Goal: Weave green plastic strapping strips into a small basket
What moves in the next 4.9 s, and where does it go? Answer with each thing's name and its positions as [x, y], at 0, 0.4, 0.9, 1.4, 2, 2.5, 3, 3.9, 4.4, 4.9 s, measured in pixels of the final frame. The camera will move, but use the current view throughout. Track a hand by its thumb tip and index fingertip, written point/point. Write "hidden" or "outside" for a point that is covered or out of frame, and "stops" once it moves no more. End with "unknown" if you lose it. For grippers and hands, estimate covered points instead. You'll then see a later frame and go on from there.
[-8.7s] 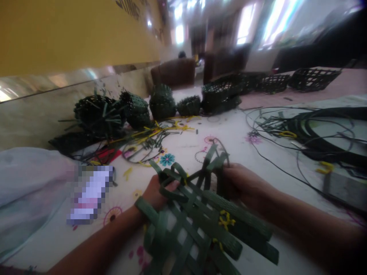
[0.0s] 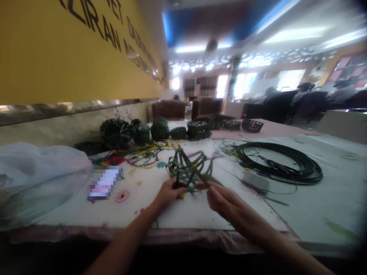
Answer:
long green strapping strip: [205, 182] [202, 182] [200, 182] [199, 180] [200, 177] [200, 178] [191, 183] [244, 209] [242, 209] [238, 205]
left hand: [188, 190]/[186, 186] [188, 191]/[184, 188] [187, 194]/[185, 189] [188, 190]/[184, 191] [185, 188]/[183, 186] [185, 187]/[182, 188] [181, 180]/[179, 183] [175, 176]/[173, 181] [186, 196]/[187, 189] [183, 189]/[184, 190]
right hand: [205, 187]/[197, 195] [201, 178]/[204, 193] [203, 176]/[203, 195] [202, 175]/[203, 193] [204, 172]/[196, 176] [202, 171]/[197, 181] [193, 188]/[190, 183] [201, 196]/[188, 192] [200, 195]/[190, 195] [201, 194]/[191, 193]

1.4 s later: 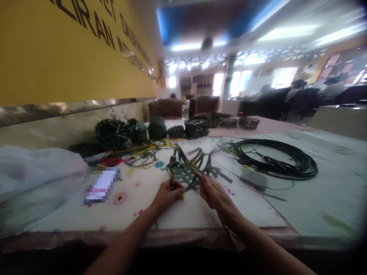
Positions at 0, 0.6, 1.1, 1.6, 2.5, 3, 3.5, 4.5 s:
long green strapping strip: [198, 179] [199, 176] [199, 177] [190, 182] [243, 207] [241, 207] [238, 203] [204, 195]
left hand: [187, 189]/[183, 191] [184, 187]/[182, 186] [184, 186]/[181, 188] [180, 180]/[178, 183] [174, 176]/[172, 182] [185, 196]/[186, 189] [182, 189]/[183, 190] [182, 188]/[182, 192]
right hand: [201, 175]/[202, 192] [203, 171]/[195, 175] [201, 170]/[196, 180] [192, 188]/[189, 183] [200, 195]/[188, 191] [199, 194]/[190, 194] [200, 193]/[191, 193] [202, 211]/[198, 211]

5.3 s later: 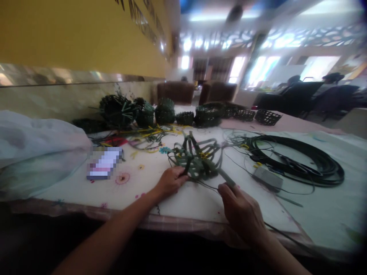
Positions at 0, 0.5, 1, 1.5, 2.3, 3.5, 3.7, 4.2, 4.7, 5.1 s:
long green strapping strip: [216, 188] [215, 185] [239, 200] [239, 185] [246, 211] [237, 194] [238, 187] [243, 177] [243, 175] [245, 174]
right hand: [228, 191]/[220, 192] [222, 191]/[219, 194] [211, 204]/[207, 203] [203, 187]/[199, 173] [200, 189]/[194, 185] [205, 182]/[202, 194] [198, 196]/[189, 190] [202, 184]/[195, 176] [201, 185]/[193, 184] [205, 183]/[196, 182]

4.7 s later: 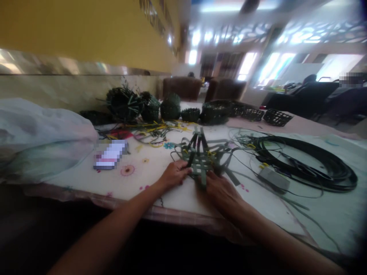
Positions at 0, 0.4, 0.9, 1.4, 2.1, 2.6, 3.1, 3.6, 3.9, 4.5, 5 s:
partly woven green basket: [202, 160] [204, 160] [204, 157] [203, 151] [199, 141] [204, 136] [206, 137] [203, 138] [204, 137] [204, 138] [201, 136]
long green strapping strip: [249, 173] [252, 173] [247, 168] [246, 165] [235, 153] [242, 151] [246, 150] [248, 151] [248, 152] [246, 153] [231, 161]
left hand: [192, 169]/[191, 174] [191, 175]/[192, 175] [189, 172]/[192, 166] [192, 167]/[192, 164] [189, 152]/[192, 154] [193, 142]/[194, 137] [195, 150]/[194, 147] [195, 148]/[192, 150] [195, 147]/[195, 148] [193, 144]/[191, 143] [191, 143]/[189, 146]
right hand: [205, 182]/[196, 179] [209, 180]/[200, 178] [209, 175]/[204, 178] [209, 167]/[205, 170] [204, 153]/[201, 156] [209, 148]/[203, 148] [214, 147]/[204, 145] [210, 150]/[203, 147] [210, 149]/[203, 146] [208, 151]/[201, 146] [206, 158]/[201, 153]

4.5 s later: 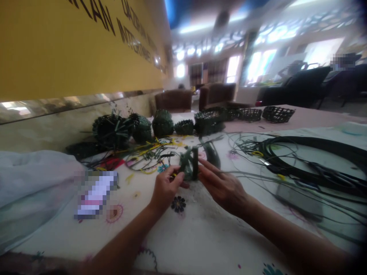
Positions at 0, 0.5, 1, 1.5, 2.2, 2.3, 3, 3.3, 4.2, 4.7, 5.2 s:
partly woven green basket: [196, 163] [192, 162] [191, 164] [187, 171] [187, 173] [187, 173] [196, 173] [191, 176] [194, 183] [201, 184] [206, 185]
long green strapping strip: [252, 180] [236, 194] [242, 196] hidden hidden hidden hidden hidden hidden hidden hidden
left hand: [185, 173]/[183, 170] [182, 172]/[181, 174] [182, 176]/[183, 177] [187, 182]/[189, 184] [185, 181]/[184, 185] [184, 180]/[184, 185] [188, 184]/[188, 189] [188, 184]/[187, 188] [196, 193]/[195, 194] [201, 201]/[200, 198] [201, 202]/[202, 199]
right hand: [204, 180]/[195, 174] [203, 191]/[196, 186] [204, 188]/[193, 181] [199, 175]/[203, 183] [195, 172]/[197, 179] [201, 177]/[205, 188] [213, 169]/[212, 176] [197, 178]/[210, 190] [192, 190]/[221, 209] [209, 191]/[219, 200] [217, 174]/[222, 179]

